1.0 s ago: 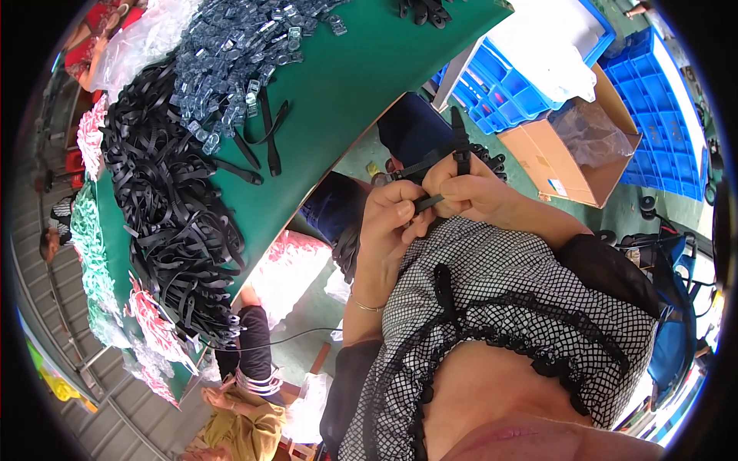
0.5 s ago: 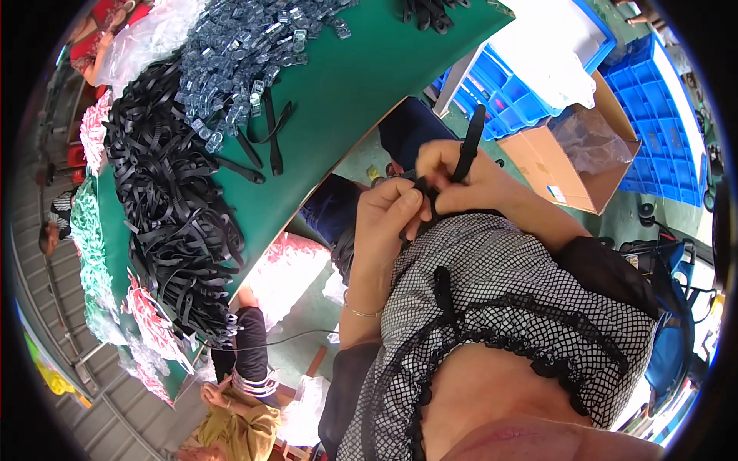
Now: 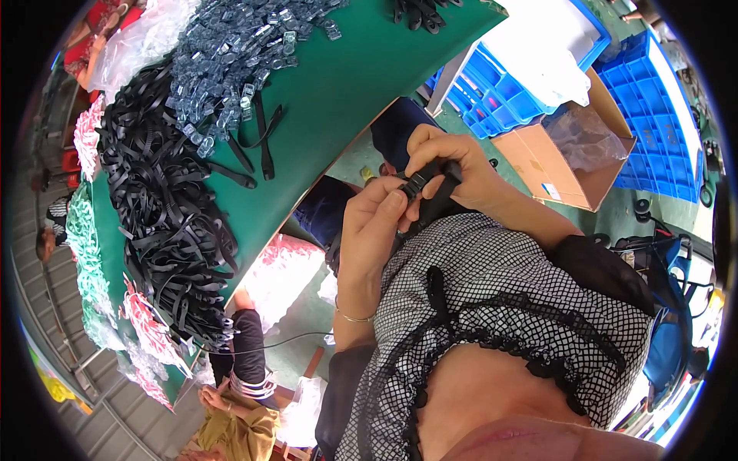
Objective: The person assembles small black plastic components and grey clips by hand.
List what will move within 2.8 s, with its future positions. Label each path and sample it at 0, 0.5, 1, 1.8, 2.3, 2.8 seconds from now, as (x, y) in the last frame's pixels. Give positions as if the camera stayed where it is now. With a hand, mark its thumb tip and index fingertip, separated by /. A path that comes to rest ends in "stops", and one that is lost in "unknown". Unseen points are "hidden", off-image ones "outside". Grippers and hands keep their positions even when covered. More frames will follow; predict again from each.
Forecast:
black plastic strap: (436, 173) (423, 171) (407, 169) (397, 181) (402, 184) (406, 183)
translucent grey clip: (411, 188) (375, 178) (363, 174) (380, 181) (392, 182) (398, 183)
left hand: (399, 189)/(415, 193) (357, 185)/(376, 179) (384, 173)/(380, 166) (355, 182)/(384, 194) (373, 179)/(399, 189) (384, 183)/(390, 174)
right hand: (419, 199)/(409, 176) (410, 183)/(405, 164) (409, 174)/(399, 158) (399, 169)/(396, 178) (398, 170)/(396, 178) (418, 171)/(416, 176)

